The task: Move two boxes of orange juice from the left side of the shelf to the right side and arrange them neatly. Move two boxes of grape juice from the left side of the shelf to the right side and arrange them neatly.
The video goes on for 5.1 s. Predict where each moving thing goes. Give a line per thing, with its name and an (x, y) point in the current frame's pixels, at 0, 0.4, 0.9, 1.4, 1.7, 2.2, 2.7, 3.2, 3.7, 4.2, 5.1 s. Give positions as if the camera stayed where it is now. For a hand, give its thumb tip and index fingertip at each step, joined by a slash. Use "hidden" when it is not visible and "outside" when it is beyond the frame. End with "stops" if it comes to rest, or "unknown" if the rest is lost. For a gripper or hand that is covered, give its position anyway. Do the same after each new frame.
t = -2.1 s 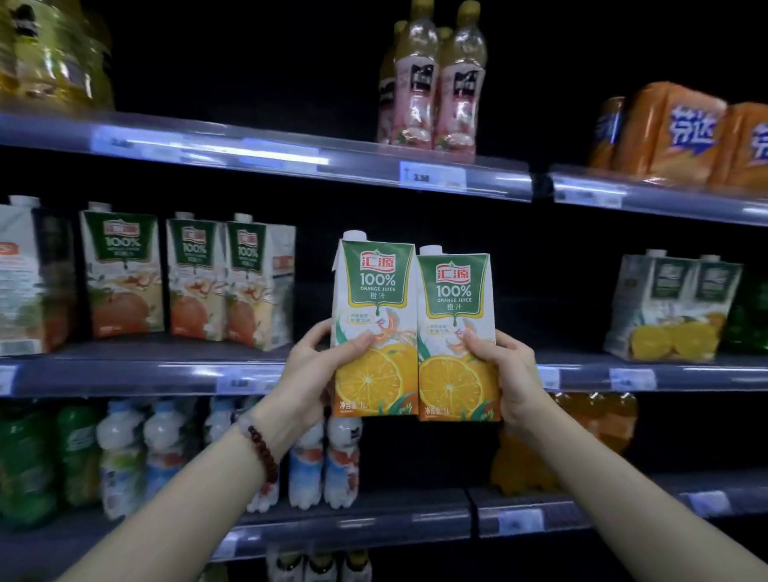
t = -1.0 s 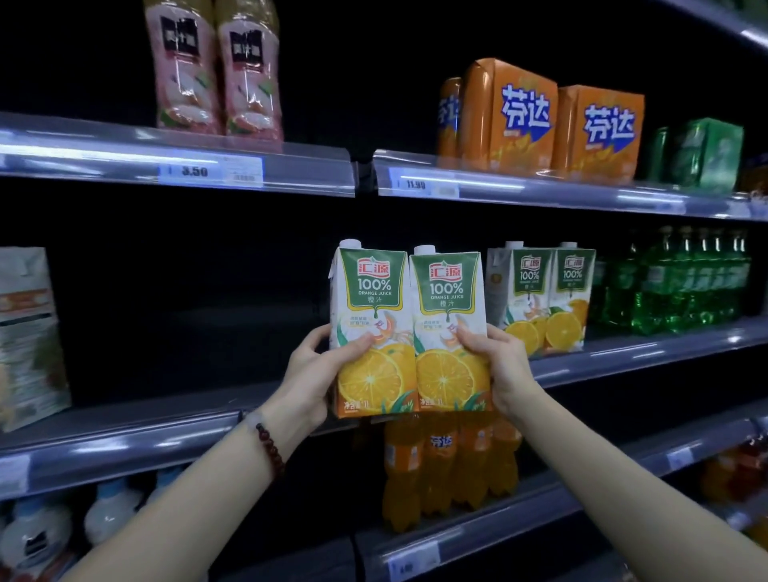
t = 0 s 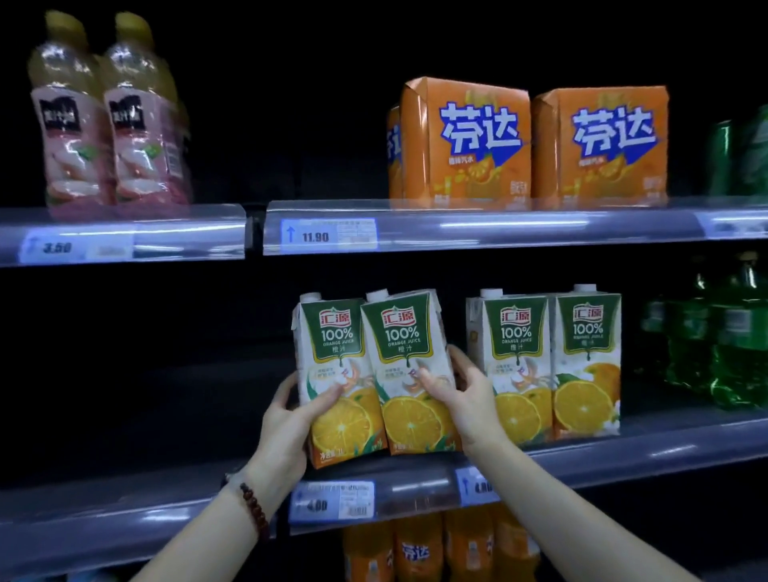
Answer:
orange juice carton: (340, 380) (337, 378) (348, 383) (351, 385) (349, 385) (359, 385) (360, 383) stops
orange juice carton: (412, 372) (409, 371) (424, 374) (429, 378) (428, 377) (435, 377) stops
left hand: (342, 396)/(314, 371) (337, 394)/(318, 366) (346, 405)/(332, 370) (345, 408)/(337, 376) (352, 404)/(336, 383) (362, 416)/(341, 384) (355, 423)/(329, 403) (262, 449)/(263, 456) (46, 486)/(42, 507) outside outside
right hand: (412, 372)/(442, 344) (415, 363)/(442, 338) (432, 366)/(443, 352) (437, 374)/(435, 368) (434, 402)/(454, 377) (439, 410)/(470, 370) (442, 411)/(470, 412) (346, 442)/(369, 454) (115, 478)/(127, 498) outside outside

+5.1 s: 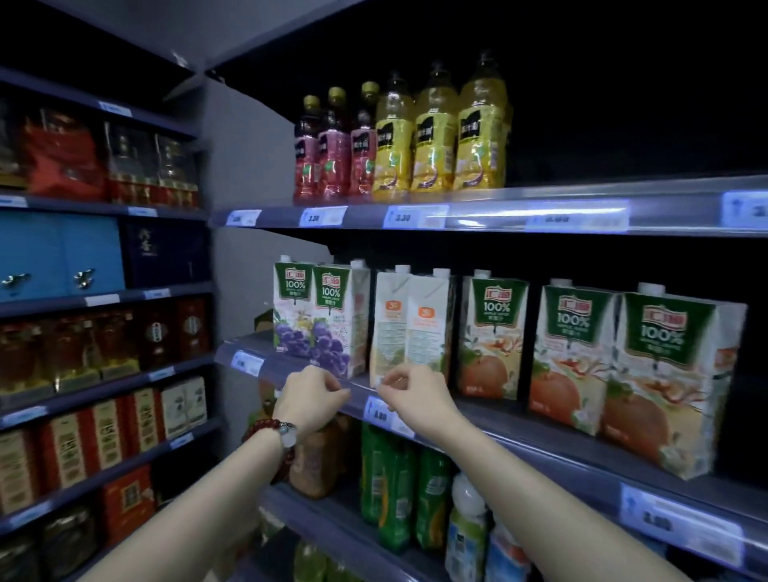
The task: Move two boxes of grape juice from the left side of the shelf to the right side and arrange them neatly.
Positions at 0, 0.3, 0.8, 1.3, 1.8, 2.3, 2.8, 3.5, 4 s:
grape juice carton: (294, 310) (294, 310) (294, 310) (293, 308) (288, 307) (262, 296) (277, 342) (539, 468) outside
grape juice carton: (340, 320) (340, 320) (340, 320) (333, 318) (337, 321) (323, 304) (354, 356) (722, 552) hidden
left hand: (345, 388)/(341, 406) (310, 372)/(309, 379) (284, 324)/(274, 333) (303, 318)/(295, 319) (300, 322)/(288, 309) (275, 312)/(273, 294) (279, 339)/(288, 330) (543, 461)/(533, 430) outside
right hand: (380, 383)/(381, 384) (333, 370)/(347, 351) (323, 331)/(371, 317) (331, 326)/(351, 328) (326, 330)/(362, 324) (315, 320)/(347, 301) (351, 344)/(365, 352) (713, 527)/(722, 542) unknown

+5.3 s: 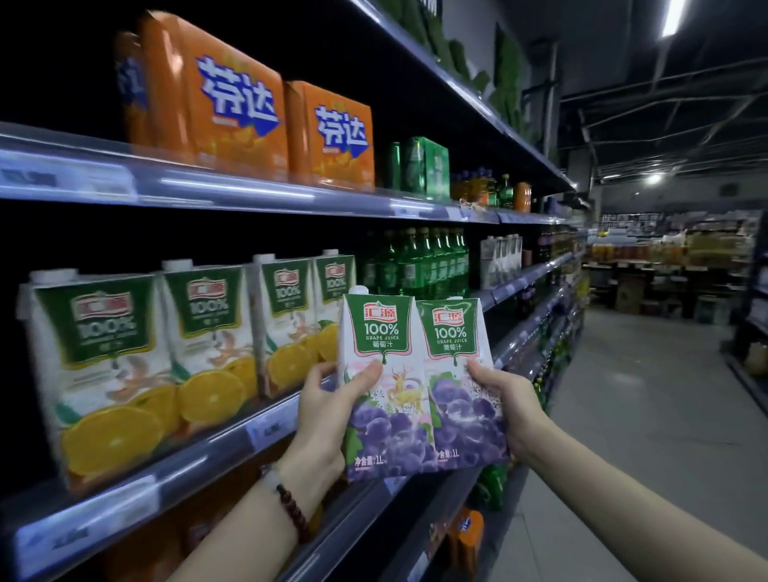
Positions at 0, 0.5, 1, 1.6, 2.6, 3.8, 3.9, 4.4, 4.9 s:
grape juice carton: (384, 386) (487, 336) (512, 319) (512, 300) (515, 280) (510, 260) (510, 257) (499, 263) (496, 263)
grape juice carton: (462, 383) (579, 317) (583, 303) (563, 282) (557, 267) (551, 249) (551, 247) (538, 250) (530, 251)
left hand: (384, 369)/(353, 363) (518, 314)/(487, 315) (538, 298)/(515, 298) (532, 279)/(514, 282) (539, 264)/(528, 268) (533, 250)/(526, 248) (532, 248)/(527, 247) (524, 251)/(509, 250) (522, 249)/(505, 250)
right hand: (457, 368)/(449, 373) (563, 313)/(547, 322) (573, 301)/(560, 309) (555, 283)/(546, 290) (549, 268)/(540, 275) (542, 248)/(535, 251) (542, 246)/(536, 248) (529, 249)/(524, 249) (522, 251)/(517, 252)

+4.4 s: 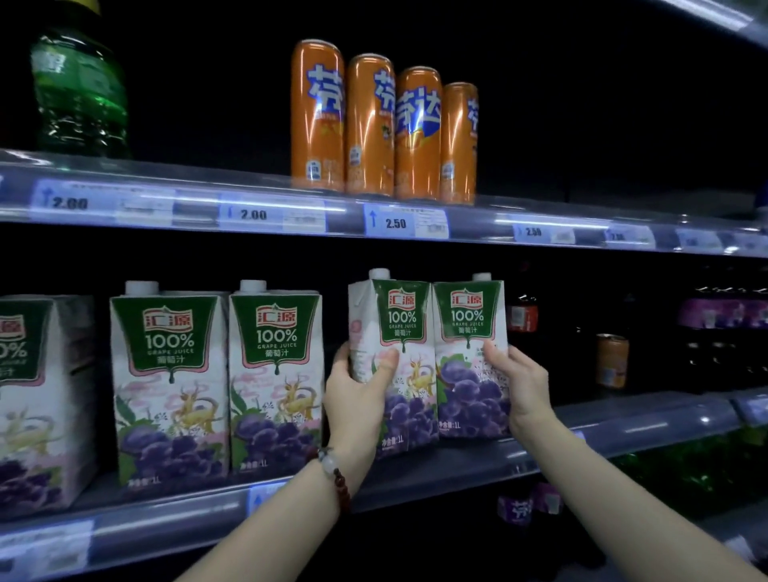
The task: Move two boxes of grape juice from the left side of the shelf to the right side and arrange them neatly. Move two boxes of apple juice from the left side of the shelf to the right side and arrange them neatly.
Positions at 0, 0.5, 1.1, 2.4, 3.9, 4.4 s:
grape juice carton: (472, 359) (462, 355) (462, 361) (459, 362) (433, 378) hidden
left hand: (394, 351)/(354, 334) (393, 342)/(353, 332) (384, 344)/(352, 340) (383, 397)/(351, 371) (149, 465)/(131, 476) outside
right hand: (477, 346)/(483, 337) (472, 343)/(474, 341) (473, 348)/(465, 348) (465, 368)/(464, 355) (289, 456)/(300, 479) outside

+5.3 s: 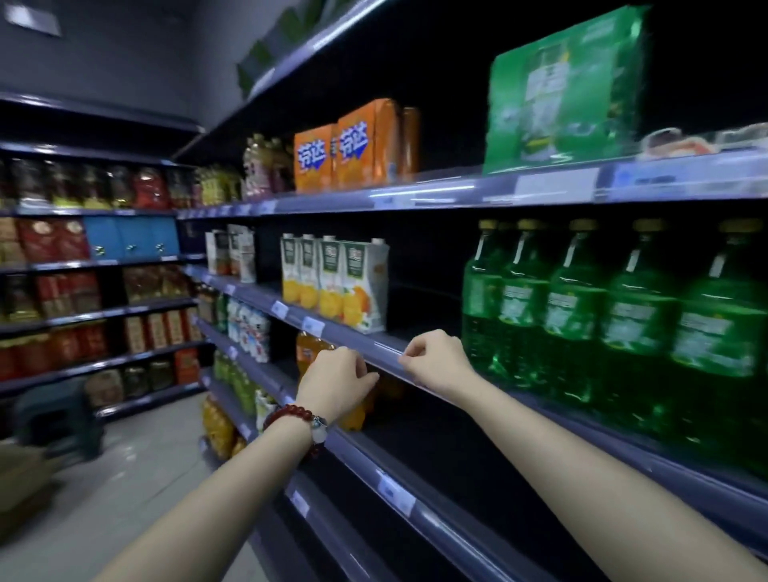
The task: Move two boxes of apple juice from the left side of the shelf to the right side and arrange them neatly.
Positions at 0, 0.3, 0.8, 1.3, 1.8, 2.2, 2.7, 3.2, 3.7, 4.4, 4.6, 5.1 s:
apple juice carton: hidden hidden hidden hidden (243, 256) (243, 256) (247, 257) (249, 258) (251, 261) (261, 262) (271, 264) (275, 267)
apple juice carton: hidden hidden (247, 257) (247, 257) (247, 257) (247, 257) (243, 257) (243, 258) (240, 258) (258, 261) stops
left hand: (377, 369)/(362, 382) (303, 344)/(288, 356) (217, 323)/(207, 334) (214, 297)/(205, 303) (220, 281)/(216, 288) (233, 263)/(229, 268) (246, 257)/(249, 263) (248, 266)/(249, 262) (241, 269)/(252, 265) (239, 268)/(259, 262) (250, 271)/(262, 264) (253, 273)/(261, 266)
right hand: (401, 359)/(401, 369) (323, 342)/(326, 352) (251, 318)/(247, 324) (241, 285)/(239, 291) (240, 273)/(248, 272) (240, 264)/(266, 260) (241, 265)/(256, 260) (242, 268)/(257, 260) (245, 268)/(255, 261) (260, 271)/(280, 261) (261, 273)/(284, 266) (263, 273)/(281, 267)

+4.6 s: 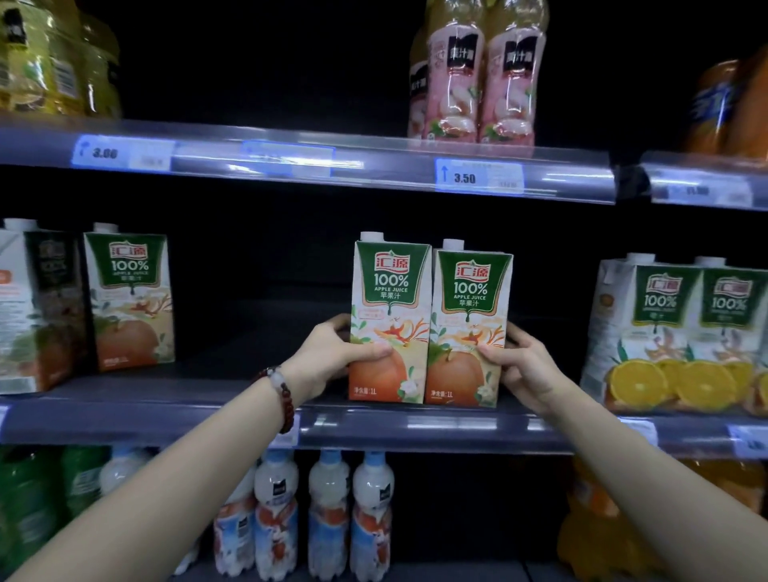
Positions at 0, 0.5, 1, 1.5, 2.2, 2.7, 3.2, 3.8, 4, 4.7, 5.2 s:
apple juice carton: (36, 311) (36, 311) (36, 311) (36, 311) (36, 311) (36, 311) (36, 311) (39, 309) (45, 310) (8, 294) (132, 318)
left hand: (390, 353)/(374, 326) (391, 357)/(373, 331) (396, 360)/(377, 334) (371, 369)/(360, 352) (160, 409)/(166, 413) outside outside outside (1, 323)/outside outside (16, 332)/(11, 273)
right hand: (476, 355)/(477, 322) (480, 354)/(477, 328) (473, 351)/(475, 329) (466, 357)/(485, 370) (284, 420)/(291, 412) (66, 384)/(74, 383) outside/(64, 310) outside/(59, 309) outside/(73, 309) outside/(21, 287) (91, 346)/(153, 301)

